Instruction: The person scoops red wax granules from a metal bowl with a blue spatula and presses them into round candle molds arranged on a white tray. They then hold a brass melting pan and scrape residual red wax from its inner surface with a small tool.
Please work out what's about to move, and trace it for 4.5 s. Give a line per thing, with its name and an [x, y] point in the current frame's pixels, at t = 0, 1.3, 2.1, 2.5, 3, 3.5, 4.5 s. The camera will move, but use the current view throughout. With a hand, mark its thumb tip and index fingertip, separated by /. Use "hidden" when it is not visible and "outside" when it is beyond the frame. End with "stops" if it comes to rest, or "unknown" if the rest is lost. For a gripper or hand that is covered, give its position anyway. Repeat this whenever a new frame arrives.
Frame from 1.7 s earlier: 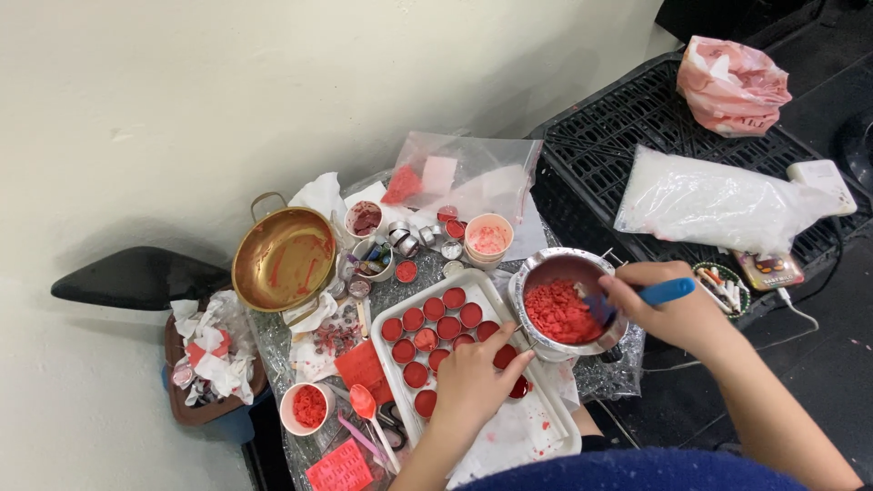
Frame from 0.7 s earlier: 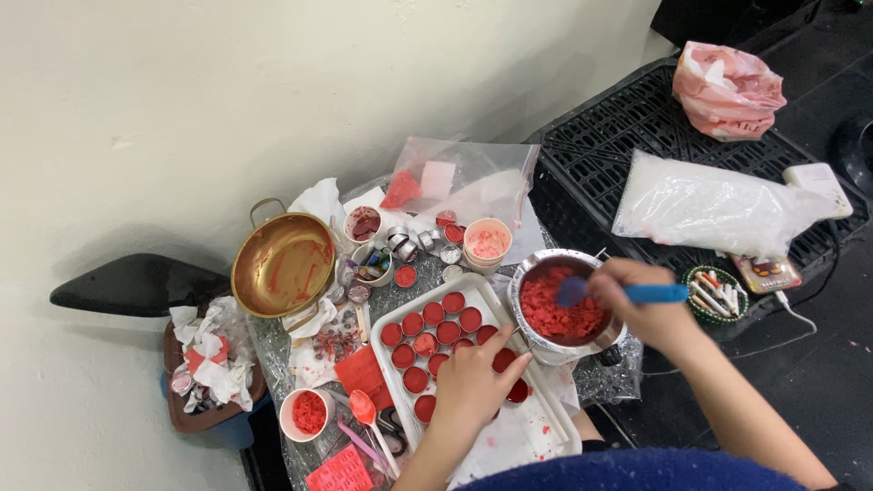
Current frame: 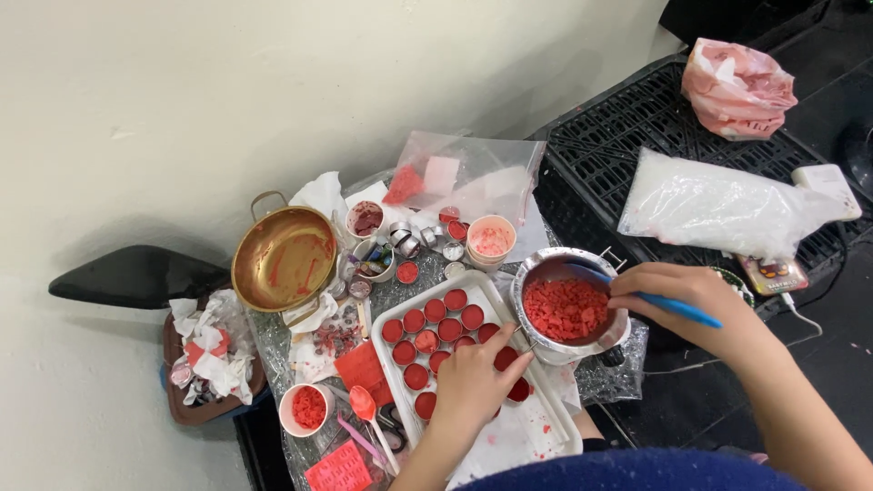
blue silicone spatula: [641, 295] [631, 297] [647, 293] [660, 289] [631, 304] [594, 297] [606, 279]
right hand: [618, 305]/[617, 289] [604, 277]/[605, 297] [624, 276]/[628, 283] [639, 268]/[624, 287] [614, 287]/[610, 299] [587, 270]/[582, 289] [583, 261]/[590, 272]

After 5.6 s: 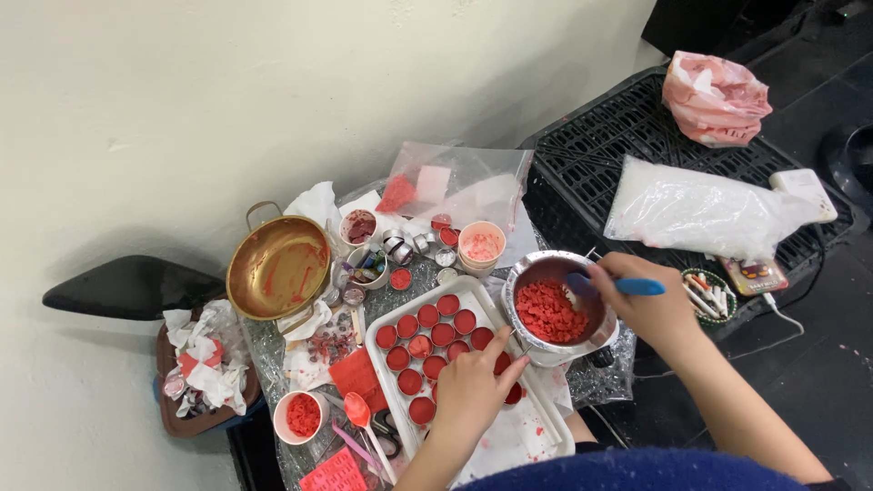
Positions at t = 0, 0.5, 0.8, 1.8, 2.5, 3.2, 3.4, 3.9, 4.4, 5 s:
blue silicone spatula: [614, 285] [610, 279] [612, 300] [609, 298] [617, 297] [637, 304] [641, 292] [642, 279] [634, 276] [634, 276]
left hand: [526, 363]/[504, 327] [527, 363]/[506, 328] [531, 363]/[512, 331] [530, 366]/[511, 333] [530, 365]/[510, 330] [529, 365]/[509, 331] [525, 357]/[506, 324] [505, 303]/[507, 273] [505, 309]/[511, 272] [446, 358]/[434, 314]
right hand: [592, 269]/[598, 272] [593, 263]/[596, 275] [587, 287]/[584, 303] [576, 279]/[578, 295] [597, 275]/[596, 290] [611, 276]/[608, 299] [608, 270]/[609, 292] [670, 257]/[669, 237] [667, 290]/[736, 252] [515, 335]/[511, 306]

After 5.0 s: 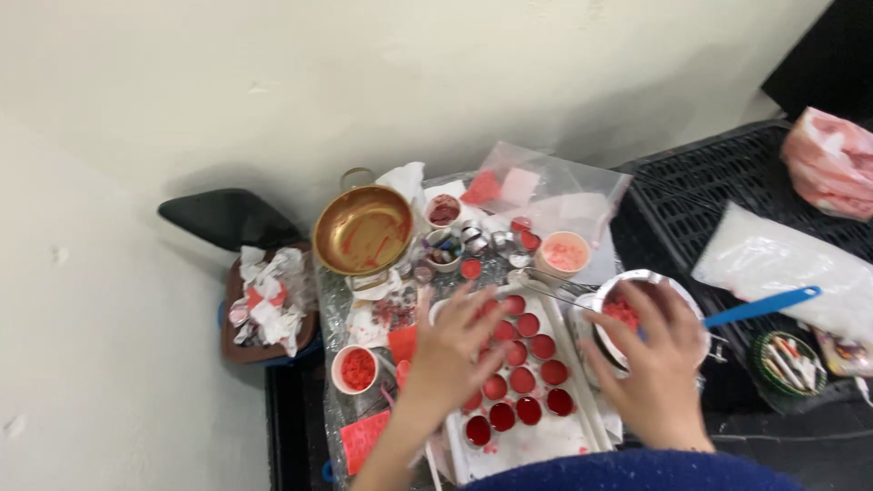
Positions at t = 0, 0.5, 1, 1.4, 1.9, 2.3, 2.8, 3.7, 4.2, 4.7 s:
brass two-handled pan: [364, 230] [367, 232] [353, 229] [339, 298] [406, 388] [416, 401] [426, 394] [431, 394] [438, 392] [451, 377]
left hand: [507, 350]/[507, 305] [328, 271]/[330, 269] [327, 263]/[336, 262] [314, 355]/[293, 324] [368, 444]/[349, 404] [370, 450]/[348, 410] [377, 441]/[361, 400] [382, 440]/[365, 398] [390, 437]/[365, 394] [395, 420]/[385, 380]
right hand: [585, 346]/[588, 317] [395, 268]/[383, 250] [394, 271]/[374, 265] [423, 335]/[394, 319] [421, 379]/[411, 363] [432, 383]/[432, 375] [442, 388]/[437, 372] [446, 388]/[441, 377] [443, 404]/[445, 392] [658, 351]/[656, 341]

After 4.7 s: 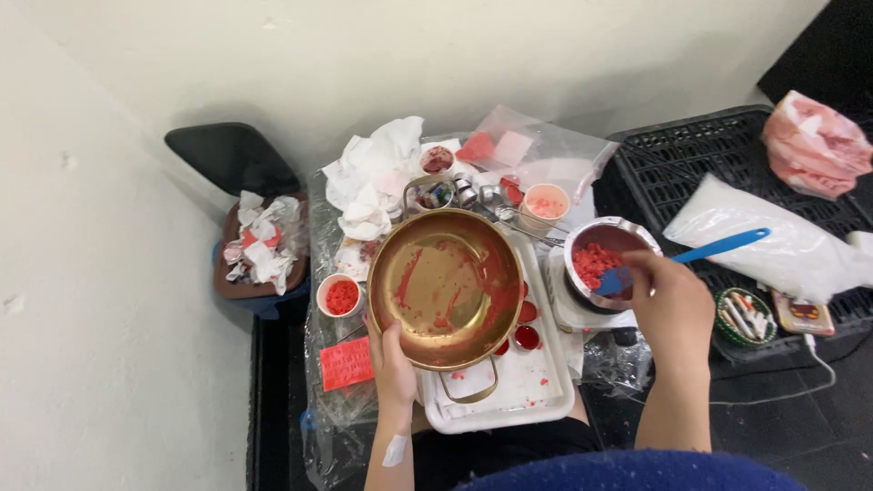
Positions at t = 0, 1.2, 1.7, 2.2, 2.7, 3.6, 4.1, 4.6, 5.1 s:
brass two-handled pan: [445, 289] [447, 302] [446, 295] [454, 298] [454, 292] [452, 289] [456, 288] [460, 288] [464, 292]
left hand: [392, 323]/[385, 292] [392, 325]/[385, 293] [394, 318]/[384, 286] [400, 317]/[393, 284] [400, 313]/[391, 280] [405, 311]/[390, 276] [405, 309]/[391, 276] [409, 312]/[398, 280] [408, 314]/[401, 276]
right hand: [631, 270]/[630, 262] [449, 319]/[444, 310] [455, 313]/[446, 302] [457, 314]/[452, 306] [459, 311]/[454, 297] [446, 324]/[448, 313] [460, 320]/[460, 308] [466, 330]/[469, 321] [648, 276]/[639, 265]

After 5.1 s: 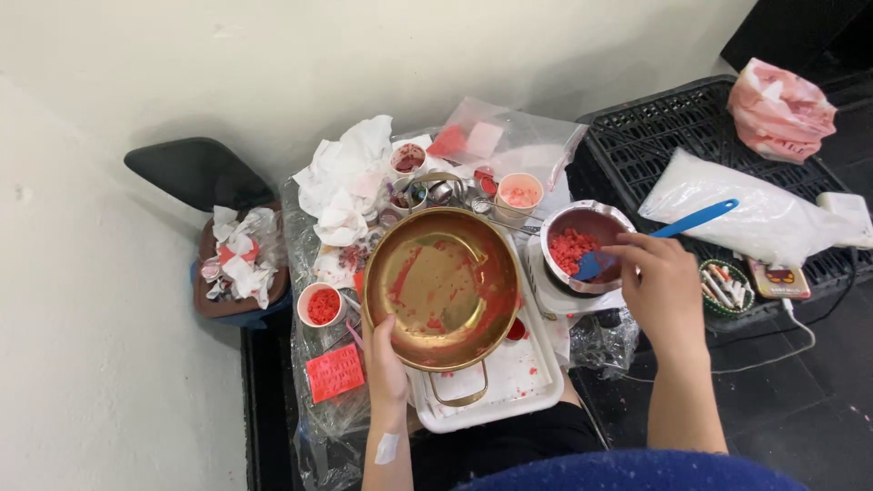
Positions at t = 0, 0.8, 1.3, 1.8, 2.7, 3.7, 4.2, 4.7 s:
brass two-handled pan: [442, 288] [449, 289] [450, 297] [452, 300] [456, 324] [451, 324] [455, 323] [458, 321]
left hand: [387, 316]/[378, 278] [396, 318]/[383, 287] [387, 324]/[372, 292] [387, 321]/[383, 287] [407, 355]/[395, 305] [401, 348]/[394, 307] stops
right hand: [622, 257]/[612, 246] [439, 334]/[436, 327] [489, 314]/[488, 302] [562, 259]/[567, 252] [453, 287]/[439, 273] [439, 283]/[436, 274] [435, 285]/[437, 276] [440, 284]/[443, 277]

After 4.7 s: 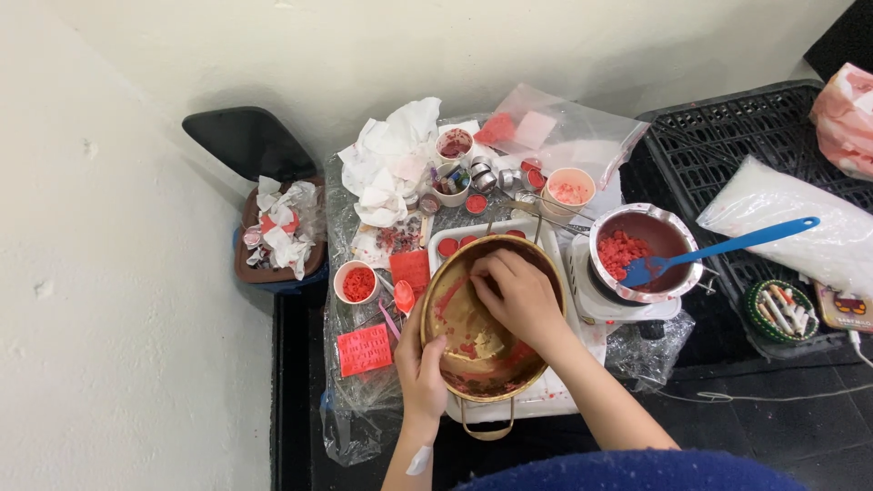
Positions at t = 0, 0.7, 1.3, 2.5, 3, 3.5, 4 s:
brass two-handled pan: [491, 318] [483, 309] [476, 309] [467, 304] [473, 304] [481, 311] [483, 315]
left hand: [438, 339]/[429, 295] [424, 336]/[415, 294] [424, 340]/[414, 298] [419, 344]/[400, 301] [422, 344]/[406, 300] [434, 348]/[417, 300] [440, 355]/[420, 300]
right hand: [476, 279]/[479, 273] [654, 262]/[646, 248] [535, 289]/[549, 275] [528, 291]/[522, 260] [526, 282]/[531, 264] [533, 276]/[536, 261] [506, 286]/[534, 266]

